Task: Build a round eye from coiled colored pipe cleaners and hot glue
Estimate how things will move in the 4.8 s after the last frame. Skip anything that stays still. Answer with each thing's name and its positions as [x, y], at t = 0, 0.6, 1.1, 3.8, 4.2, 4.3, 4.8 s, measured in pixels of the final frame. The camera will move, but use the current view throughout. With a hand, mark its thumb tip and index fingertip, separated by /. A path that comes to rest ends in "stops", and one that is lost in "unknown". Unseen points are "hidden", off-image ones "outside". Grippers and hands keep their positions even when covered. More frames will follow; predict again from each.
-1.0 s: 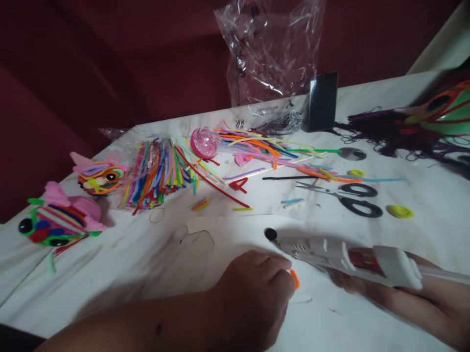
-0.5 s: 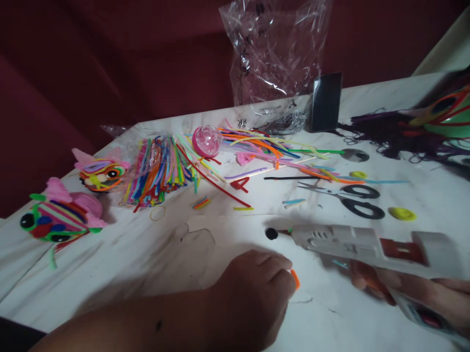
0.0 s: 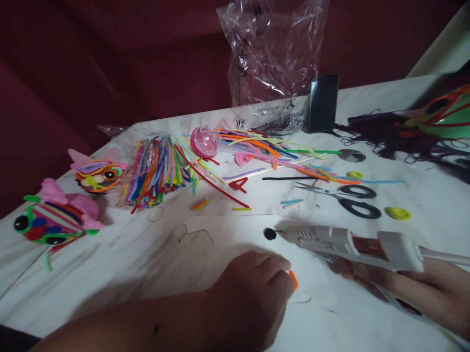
white hot glue gun: [360, 248] [351, 237] [341, 233] [376, 191] [397, 214] stops
short orange pipe cleaner piece: [294, 281] [293, 279] [293, 280] [256, 220] [262, 231] [267, 237] [284, 227]
left hand: [284, 295]/[290, 297] [283, 293]/[289, 294] [283, 289]/[287, 293] [254, 225]/[253, 229] [259, 234]/[254, 227] [263, 239]/[256, 229] [258, 234]/[257, 235]
right hand: [355, 264]/[344, 269] [346, 256]/[338, 261] [335, 250]/[332, 261] [396, 205]/[398, 206] [383, 212]/[372, 210] [329, 248]/[311, 244] [285, 226]/[295, 236]

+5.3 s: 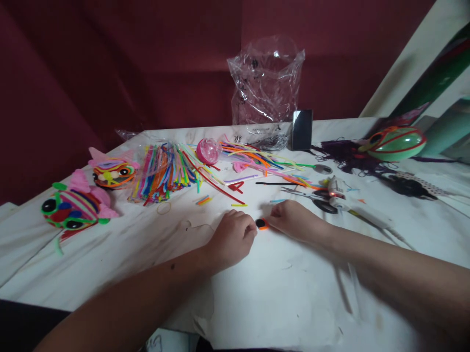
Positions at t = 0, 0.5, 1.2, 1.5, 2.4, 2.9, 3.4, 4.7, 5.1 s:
right hand: [269, 220]/[277, 226] [272, 222]/[270, 228] [270, 227]/[268, 228] [267, 226]/[264, 226] [263, 228]/[263, 228] [272, 220]/[265, 218] [266, 225]/[263, 227] [267, 220]/[257, 225] [269, 220]/[260, 219]

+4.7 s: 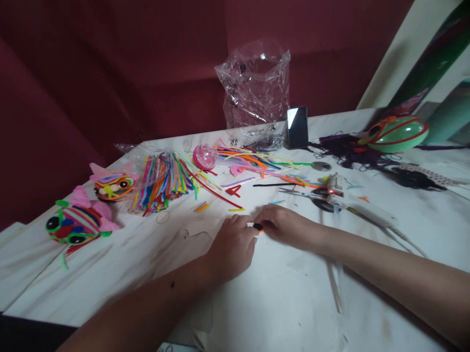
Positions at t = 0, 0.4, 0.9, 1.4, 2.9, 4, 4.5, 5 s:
right hand: [265, 224]/[256, 230] [267, 224]/[258, 224] [267, 224]/[258, 226] [271, 220]/[263, 224] [263, 232]/[264, 235] stops

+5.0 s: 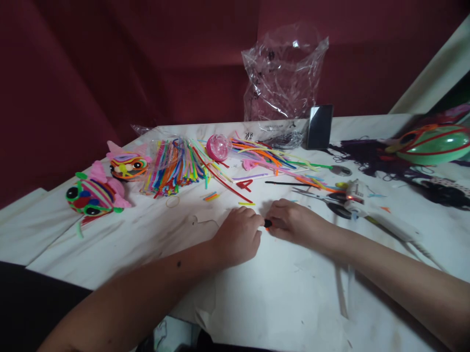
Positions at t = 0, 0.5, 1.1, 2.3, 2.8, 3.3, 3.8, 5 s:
right hand: [272, 228]/[270, 229] [272, 227]/[270, 229] [274, 227]/[273, 227] [276, 220]/[266, 223] [275, 219]/[263, 223] [288, 200]/[278, 200] [387, 189]/[383, 194] unknown

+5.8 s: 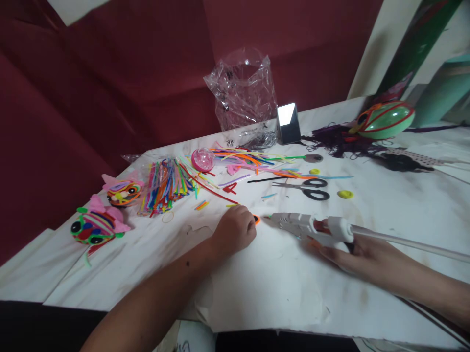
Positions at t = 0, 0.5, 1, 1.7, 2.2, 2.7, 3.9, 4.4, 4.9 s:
white hot glue gun: [316, 228] [304, 234] [300, 235] [294, 236] [293, 236] hidden [294, 236] stops
right hand: [314, 244]/[308, 243] [306, 249]/[301, 251] unknown

